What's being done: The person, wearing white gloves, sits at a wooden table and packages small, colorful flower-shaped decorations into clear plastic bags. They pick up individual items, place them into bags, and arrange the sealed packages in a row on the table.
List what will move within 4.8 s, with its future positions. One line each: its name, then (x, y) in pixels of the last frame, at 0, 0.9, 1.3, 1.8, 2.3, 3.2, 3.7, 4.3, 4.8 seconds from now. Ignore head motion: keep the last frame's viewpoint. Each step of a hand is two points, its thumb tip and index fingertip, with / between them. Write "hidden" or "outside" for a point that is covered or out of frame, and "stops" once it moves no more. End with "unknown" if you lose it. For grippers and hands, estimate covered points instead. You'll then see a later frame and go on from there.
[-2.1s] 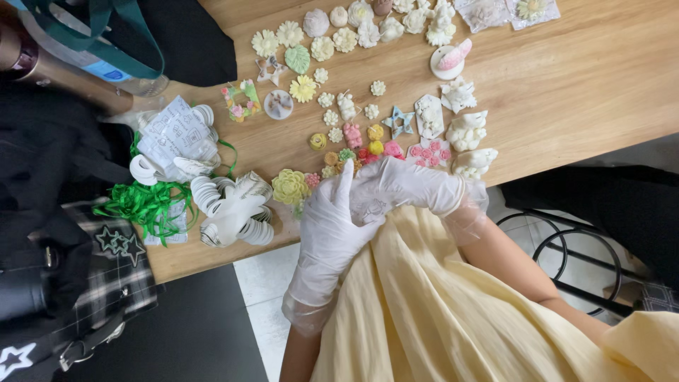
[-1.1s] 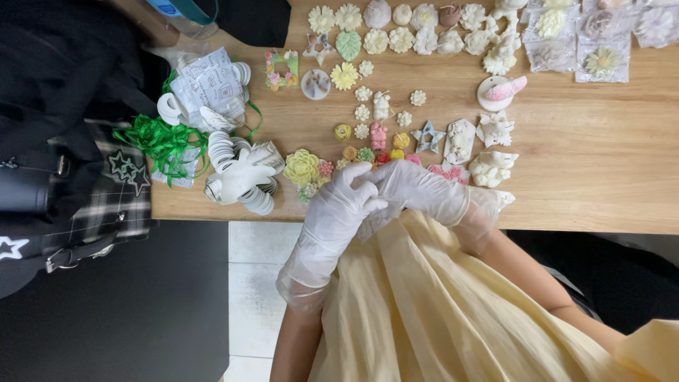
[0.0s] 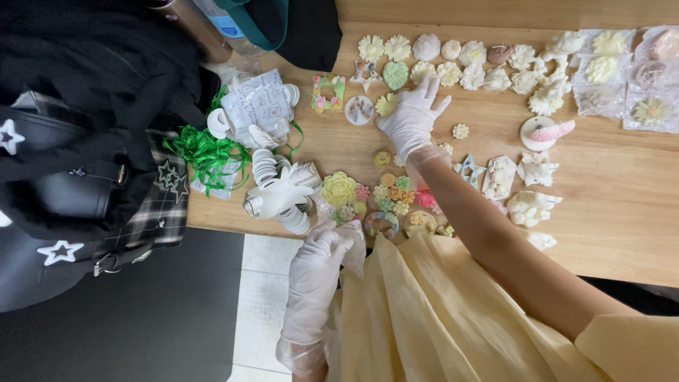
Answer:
pale yellow daisy decoration: (388, 104) (429, 175) (407, 171) (405, 165) (425, 170) (460, 137) (431, 157) (411, 192) (409, 195)
clear printed plastic bag: (352, 246) (431, 241) (427, 235) (426, 228) (425, 220) (386, 236) (387, 243) (385, 224) (386, 230)
left hand: (347, 246)/(340, 247) (420, 209)/(419, 204) (424, 194)/(420, 194) (418, 184)/(414, 184) (415, 183)/(422, 173) (376, 207)/(374, 198) (405, 224)/(375, 214) (393, 219)/(384, 204) (391, 227)/(380, 210)
right hand: (377, 121)/(404, 98) (429, 175)/(431, 149) (421, 178)/(421, 159) (426, 187)/(435, 176) (467, 177)/(428, 134) (498, 127)/(452, 96) (449, 136)/(421, 132) (425, 198)/(401, 177) (425, 196)/(402, 179)

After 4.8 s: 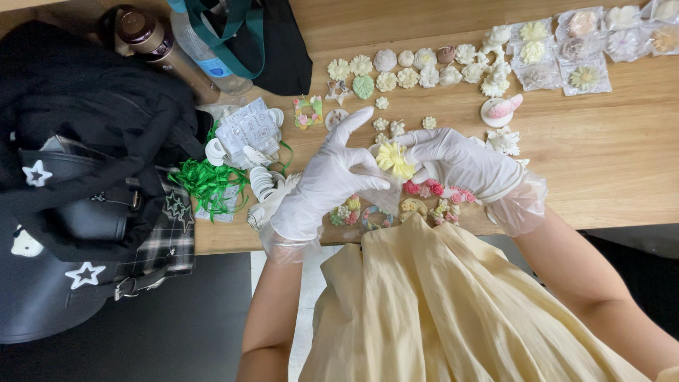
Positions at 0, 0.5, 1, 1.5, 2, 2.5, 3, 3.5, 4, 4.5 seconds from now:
pale yellow daisy decoration: (396, 160) (406, 160) (391, 172) (383, 179) (391, 182) (390, 196) (390, 209) (383, 201) (417, 150) (408, 168)
clear printed plastic bag: (382, 193) (374, 178) (364, 215) (361, 222) (372, 221) (370, 232) (364, 227) (365, 222) (385, 166) (375, 163)
left hand: (385, 190)/(374, 176) (378, 185)/(361, 171) (378, 201)/(367, 185) (379, 210)/(369, 198) (391, 213)/(385, 179) (394, 217)/(384, 197) (390, 216)/(375, 203) (391, 200)/(409, 177) (363, 161)/(362, 157) (361, 161)/(361, 148)
right hand: (409, 155)/(387, 148) (416, 155)/(381, 155) (401, 157)/(370, 162) (390, 176)/(372, 170) (380, 169)/(364, 164) (383, 180)/(376, 185) (400, 200)/(388, 199) (399, 191)/(380, 187) (422, 152)/(413, 125) (426, 157)/(418, 159)

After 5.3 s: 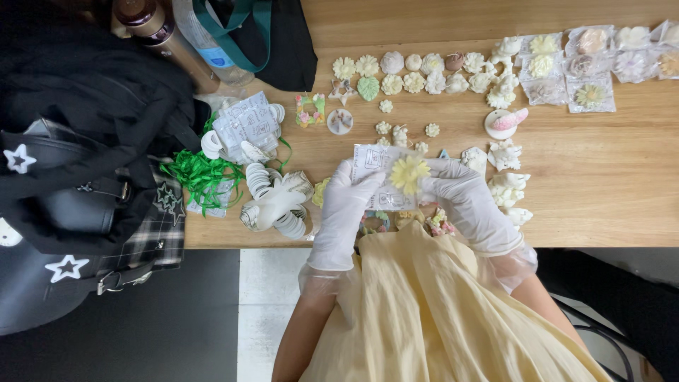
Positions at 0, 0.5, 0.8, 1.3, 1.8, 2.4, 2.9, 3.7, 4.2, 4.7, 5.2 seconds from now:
pale yellow daisy decoration: hidden hidden (387, 167) (376, 177) hidden (300, 132) (241, 63) (412, 20) (519, 74) outside outside
clear printed plastic bag: hidden hidden (389, 163) (380, 174) hidden (300, 123) (241, 52) (417, 13) (525, 66) outside outside
left hand: (380, 175)/(375, 167) (401, 183)/(394, 159) (392, 173)/(383, 159) (409, 186)/(399, 164) (407, 189)/(396, 160) (390, 175)/(367, 138) (396, 179)/(385, 159) (398, 189)/(395, 172) (426, 178)/(428, 179) (506, 168)/(502, 161) (614, 162)/(612, 164)
right hand: (426, 182)/(418, 164) (425, 185)/(425, 178) (460, 174)/(435, 156) (423, 202)/(420, 186) (416, 201)/(404, 180) (428, 183)/(426, 175) (429, 165)/(432, 133) (416, 161)/(432, 130) (500, 144)/(535, 119) (544, 164)/(531, 152) (663, 171)/(645, 180)

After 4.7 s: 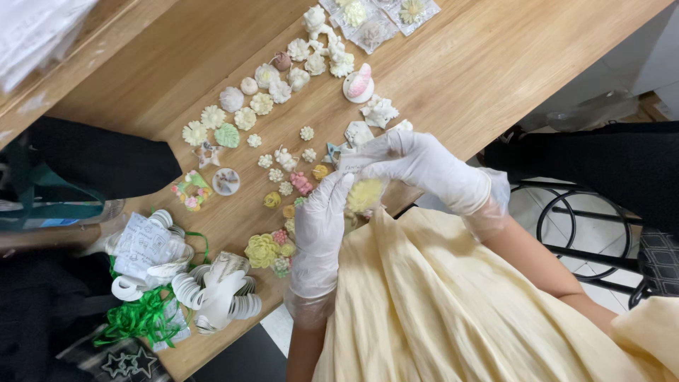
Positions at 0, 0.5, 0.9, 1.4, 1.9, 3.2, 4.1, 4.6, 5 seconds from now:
pale yellow daisy decoration: (364, 194) (480, 117) (534, 34) outside outside outside stops
clear printed plastic bag: (364, 183) (476, 104) (522, 25) outside outside outside stops
clear printed plastic bag: hidden hidden hidden hidden (149, 233) (149, 233) (149, 233) (133, 231) (136, 231)
left hand: (350, 183)/(347, 172) (446, 97)/(450, 94) (490, 31)/(493, 32) (450, 104)/(435, 104) (428, 142)/(422, 139) outside outside/(58, 376) outside outside
right hand: (366, 173)/(358, 158) (493, 73)/(488, 85) (549, 29)/(517, 27) outside outside (418, 57)/(421, 30) (185, 218)/(177, 198) (149, 212)/(168, 211) (152, 207)/(165, 208)

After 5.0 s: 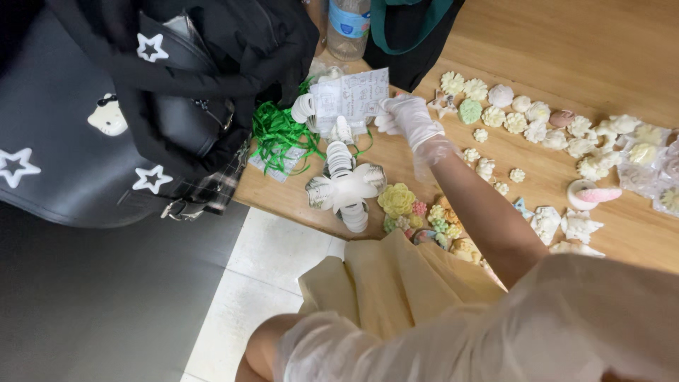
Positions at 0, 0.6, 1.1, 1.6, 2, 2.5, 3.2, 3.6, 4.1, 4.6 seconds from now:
clear printed plastic bag: (353, 97) (425, 82) (505, 168) (612, 207) (586, 227) (564, 258) (513, 259) (495, 227) (483, 223) (486, 232)
left hand: (448, 168)/(484, 122) (389, 125)/(382, 84) (492, 170)/(497, 162) (607, 239)/(576, 183) (574, 212)/(576, 209) (552, 245)/(558, 248) (513, 240)/(497, 232) (504, 245)/(499, 251) (487, 249)/(484, 242) (512, 271)/(515, 261)
right hand: (380, 98)/(381, 108) (456, 108)/(443, 112) (545, 190)/(543, 186) (610, 230)/(609, 222) (632, 252)/(640, 232) (604, 240)/(592, 243) (594, 238)/(587, 234) (511, 235)/(494, 231) (491, 233)/(486, 231) (488, 240)/(489, 229)

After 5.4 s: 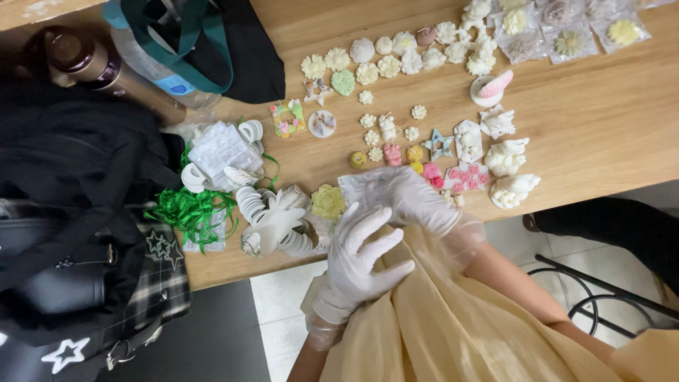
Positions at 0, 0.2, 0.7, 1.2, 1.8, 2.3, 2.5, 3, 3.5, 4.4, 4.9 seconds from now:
clear printed plastic bag: (367, 191) (391, 200) (393, 218) (383, 223) (382, 233) (357, 226) (354, 232) (353, 235) stops
small white bear figurine: (387, 127) (387, 127) (387, 127) (387, 127) (387, 127) (387, 127) (385, 120) (394, 104) (395, 105) (377, 124) (385, 117)
left hand: (410, 261)/(396, 228) (408, 240)/(370, 168) (399, 235)/(399, 184) (398, 232)/(389, 198) (388, 232)/(374, 220) (357, 220)/(344, 216) (352, 225)/(340, 223) (351, 229)/(339, 225) (352, 231)/(342, 225) (352, 232)/(340, 230) (354, 233)/(341, 230)
right hand: (367, 197)/(355, 186) (383, 189)/(372, 187) (381, 223)/(375, 219) (375, 214)/(377, 214) (380, 215)/(386, 210) (391, 125)/(404, 121) (374, 130)/(395, 120) (383, 113)/(403, 108) (390, 120)/(395, 108) (394, 112)/(359, 106) (411, 110)/(379, 74)

